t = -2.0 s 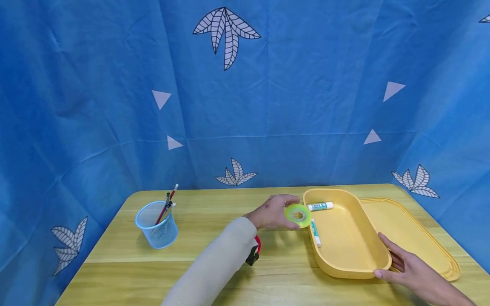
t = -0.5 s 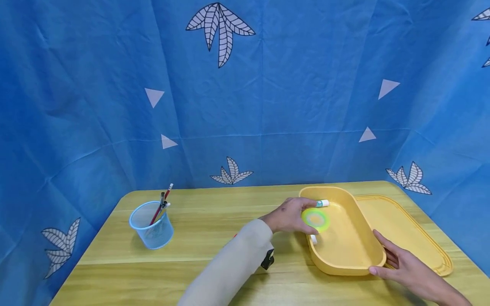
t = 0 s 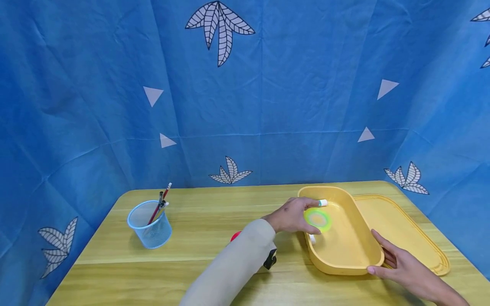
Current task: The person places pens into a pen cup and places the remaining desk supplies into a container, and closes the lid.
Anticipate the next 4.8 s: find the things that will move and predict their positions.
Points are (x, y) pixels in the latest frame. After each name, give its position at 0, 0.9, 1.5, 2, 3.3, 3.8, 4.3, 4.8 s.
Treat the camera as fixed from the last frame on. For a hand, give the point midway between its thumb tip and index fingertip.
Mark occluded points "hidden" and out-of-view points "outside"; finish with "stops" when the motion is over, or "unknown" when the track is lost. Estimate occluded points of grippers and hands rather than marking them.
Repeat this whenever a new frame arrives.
green tape roll: (317, 219) (327, 235) stops
red tape roll: (237, 237) (237, 237) (237, 237) (237, 237) (240, 244) (241, 244) (244, 243) (253, 235)
left hand: (321, 216) (306, 216) (294, 223) (279, 229) (250, 237) (246, 240) (249, 238) (257, 230)

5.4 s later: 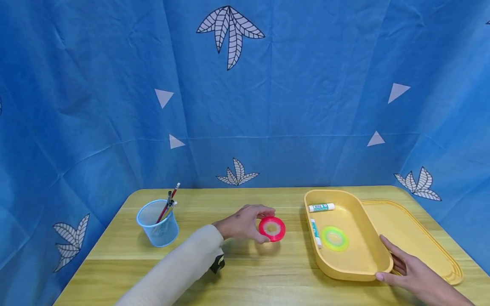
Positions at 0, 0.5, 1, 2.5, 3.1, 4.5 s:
red tape roll: (272, 229) (282, 226) (293, 225) (328, 226) (336, 230) (331, 250)
left hand: (274, 225) (285, 224) (295, 222) (329, 222) (337, 225) (315, 224)

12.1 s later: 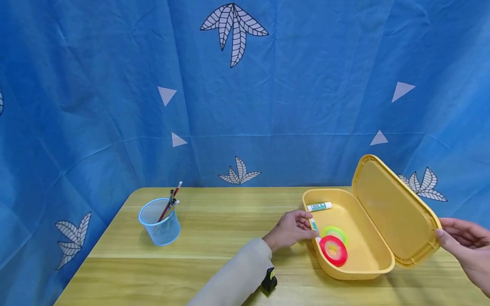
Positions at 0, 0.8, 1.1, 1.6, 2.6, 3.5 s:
yellow container lid: (395, 211) (369, 211) (355, 215) (346, 221) (345, 227) (346, 228)
left hand: (316, 226) (313, 223) (312, 223) (310, 217) stops
right hand: (436, 222) (390, 239) (369, 244) (347, 257) (333, 264) (366, 237)

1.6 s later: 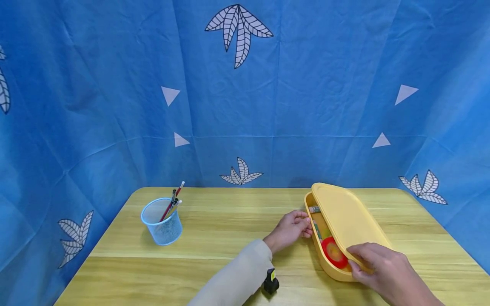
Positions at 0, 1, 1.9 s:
right hand: (349, 258) (335, 265) (367, 239)

